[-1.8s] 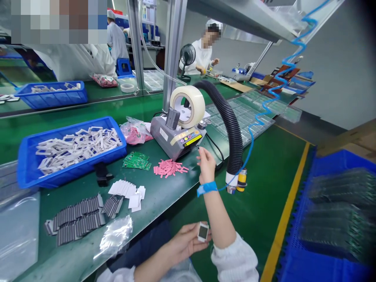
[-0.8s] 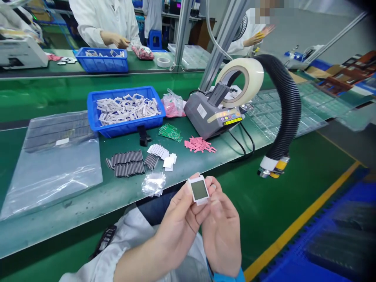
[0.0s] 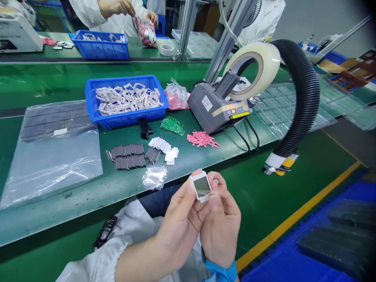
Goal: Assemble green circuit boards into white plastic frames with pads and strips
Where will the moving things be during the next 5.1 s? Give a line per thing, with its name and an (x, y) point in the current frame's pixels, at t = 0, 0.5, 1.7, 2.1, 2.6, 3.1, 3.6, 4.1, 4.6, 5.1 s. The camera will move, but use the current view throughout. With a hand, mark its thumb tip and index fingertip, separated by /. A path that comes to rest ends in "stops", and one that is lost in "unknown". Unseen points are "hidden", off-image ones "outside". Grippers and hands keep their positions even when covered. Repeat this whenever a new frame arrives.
white-framed LCD module: (201, 186) (202, 188) (183, 195) (161, 184) (153, 184) (158, 187) (166, 183) (166, 191) (167, 195) (168, 197)
green circuit board: hidden hidden hidden hidden (173, 126) (178, 129) (164, 182) (164, 189) (165, 193) (166, 195)
left hand: (193, 181)/(201, 170) (195, 182)/(199, 172) (174, 192)/(184, 185) (160, 179)/(165, 175) (161, 185)/(160, 175) (164, 189)/(163, 180) (175, 189)/(175, 179) (177, 200)/(178, 184) (176, 204)/(179, 187) (167, 205)/(177, 198)
right hand: (208, 195)/(206, 199) (204, 190)/(206, 192) (191, 204)/(179, 202) (181, 147)/(180, 143) (175, 129)/(181, 129) (179, 130)/(182, 129) (172, 186)/(179, 181) (171, 193)/(182, 188) (171, 196)/(180, 192) (170, 197)/(180, 192)

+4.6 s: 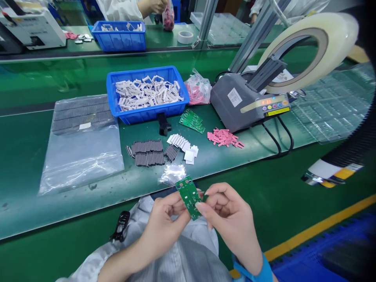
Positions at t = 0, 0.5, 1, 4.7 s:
green circuit board: (191, 197) (191, 200) (192, 199) (95, 70)
left hand: (202, 211)/(205, 191) (191, 209)/(202, 203) (189, 209)/(203, 198) unknown

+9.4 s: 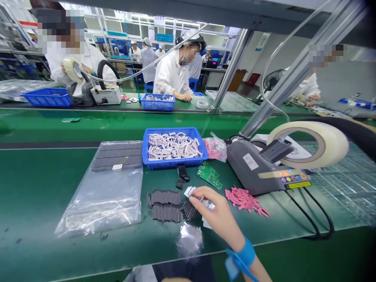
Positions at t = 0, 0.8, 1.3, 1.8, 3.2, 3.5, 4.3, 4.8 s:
dark LCD glass panel: hidden outside outside outside outside outside outside (178, 263)
right hand: (192, 196)/(193, 201) outside outside outside outside outside outside (211, 256)/(211, 268)

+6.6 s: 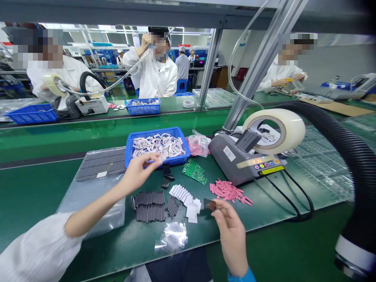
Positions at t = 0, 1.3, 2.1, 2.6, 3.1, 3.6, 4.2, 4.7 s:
dark LCD glass panel: (210, 205) outside outside (163, 251) (163, 265) outside outside outside
white plastic frame: (161, 158) outside outside (162, 251) (163, 265) outside outside outside
white backlight pad: hidden hidden (185, 216) (185, 216) (185, 250) (179, 280) outside (164, 270)
left hand: (158, 159)/(160, 165) outside outside/(195, 279) (155, 250)/(167, 237) (156, 256)/(174, 250) outside outside (138, 274)/(157, 269)
right hand: (215, 210)/(214, 203) outside outside/(193, 281) (188, 232)/(190, 215) (184, 256)/(184, 228) outside/(177, 260) outside/(178, 268) (190, 261)/(188, 270)

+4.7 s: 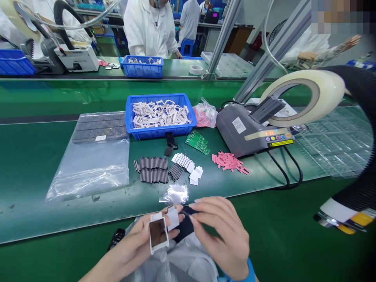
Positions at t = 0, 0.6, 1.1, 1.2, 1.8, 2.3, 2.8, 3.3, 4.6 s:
dark LCD glass panel: (158, 233) (158, 233) (198, 240) (209, 242) (270, 222) (266, 239) (282, 222) (258, 227) (225, 245)
white plastic frame: (158, 233) (158, 234) (198, 241) (209, 242) (270, 222) (266, 239) (282, 222) (258, 227) (225, 245)
white backlight pad: (172, 218) (179, 218) (224, 237) (256, 227) (284, 236) (297, 240) (300, 249) (293, 236) (286, 266)
left hand: (149, 220)/(165, 217) (145, 219)/(169, 228) unknown
right hand: (196, 212)/(195, 219) (206, 225)/(203, 235) (240, 240)/(210, 219) (268, 232)/(243, 214) (290, 238)/(276, 228) (302, 241)/(286, 230) (305, 250)/(290, 239) (296, 238)/(280, 225) (298, 278)/(269, 244)

